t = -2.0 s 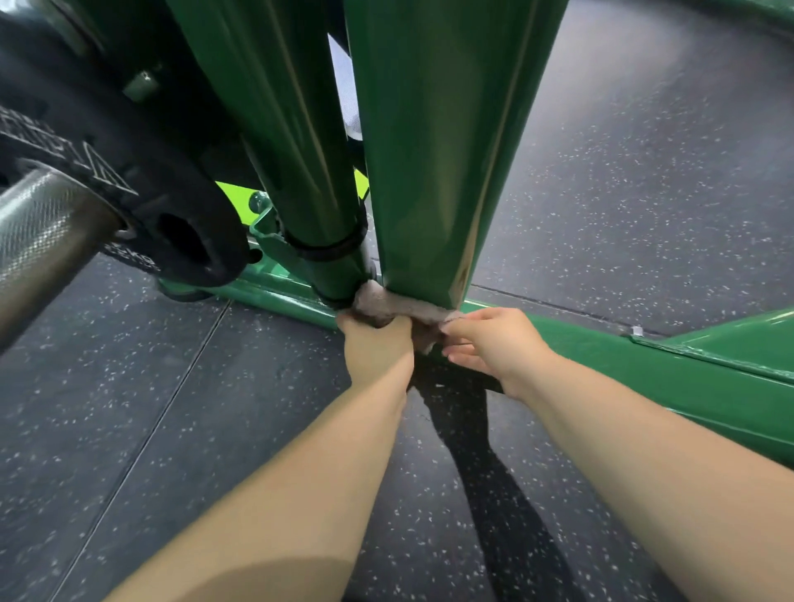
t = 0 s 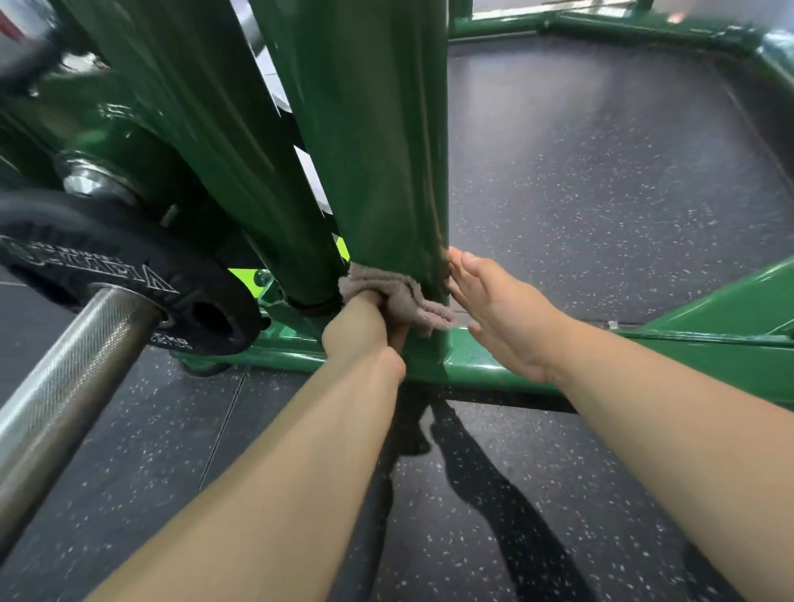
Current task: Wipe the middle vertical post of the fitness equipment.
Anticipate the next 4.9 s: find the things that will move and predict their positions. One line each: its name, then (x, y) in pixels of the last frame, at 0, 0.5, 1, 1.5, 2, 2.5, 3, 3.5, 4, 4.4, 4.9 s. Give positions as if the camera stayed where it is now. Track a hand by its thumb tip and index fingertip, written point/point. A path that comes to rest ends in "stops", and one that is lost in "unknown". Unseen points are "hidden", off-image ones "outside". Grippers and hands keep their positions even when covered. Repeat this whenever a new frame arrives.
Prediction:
gray-brown cleaning cloth: hidden (407, 225) (375, 200) (239, 21) outside outside (242, 32) outside (263, 83) (311, 177) (327, 219)
right hand: (461, 259)/(433, 242) (459, 197)/(441, 234) (461, 197)/(419, 205) (452, 202)/(414, 197) (442, 195)/(410, 191) (437, 192)/(404, 212) (439, 194)/(406, 206) (440, 196)/(403, 211) (437, 203)/(405, 214) (439, 205)/(402, 213) (442, 221)/(422, 241)

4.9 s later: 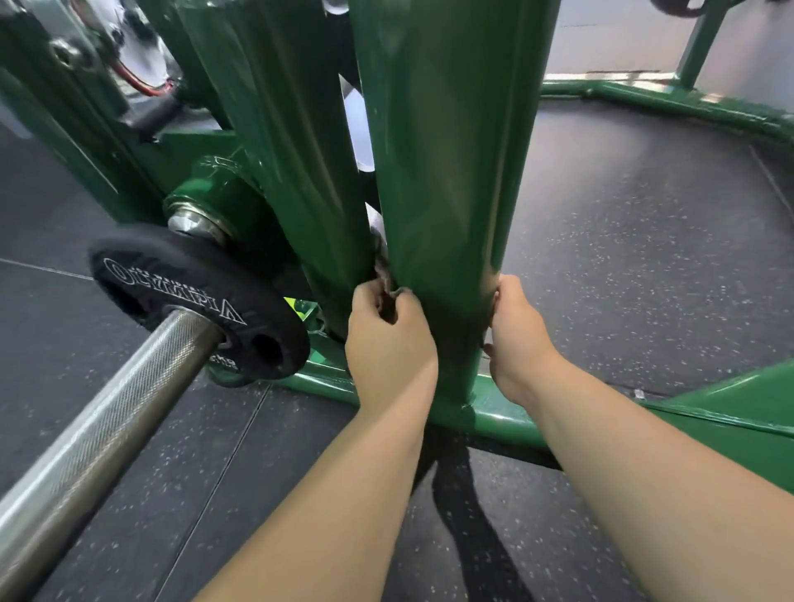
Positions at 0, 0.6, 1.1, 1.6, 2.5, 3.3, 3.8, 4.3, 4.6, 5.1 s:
gray-brown cleaning cloth: (383, 273) (406, 369) (404, 370) (447, 410) hidden hidden hidden hidden hidden hidden
left hand: (395, 293)/(400, 284) (408, 384)/(394, 344) (410, 386)/(403, 347) (418, 431)/(443, 400) (411, 353)/(412, 303) unknown
right hand: (488, 287)/(470, 306) (486, 290)/(473, 312) (480, 299)/(452, 320) (462, 396)/(453, 402) (456, 291)/(442, 309) unknown

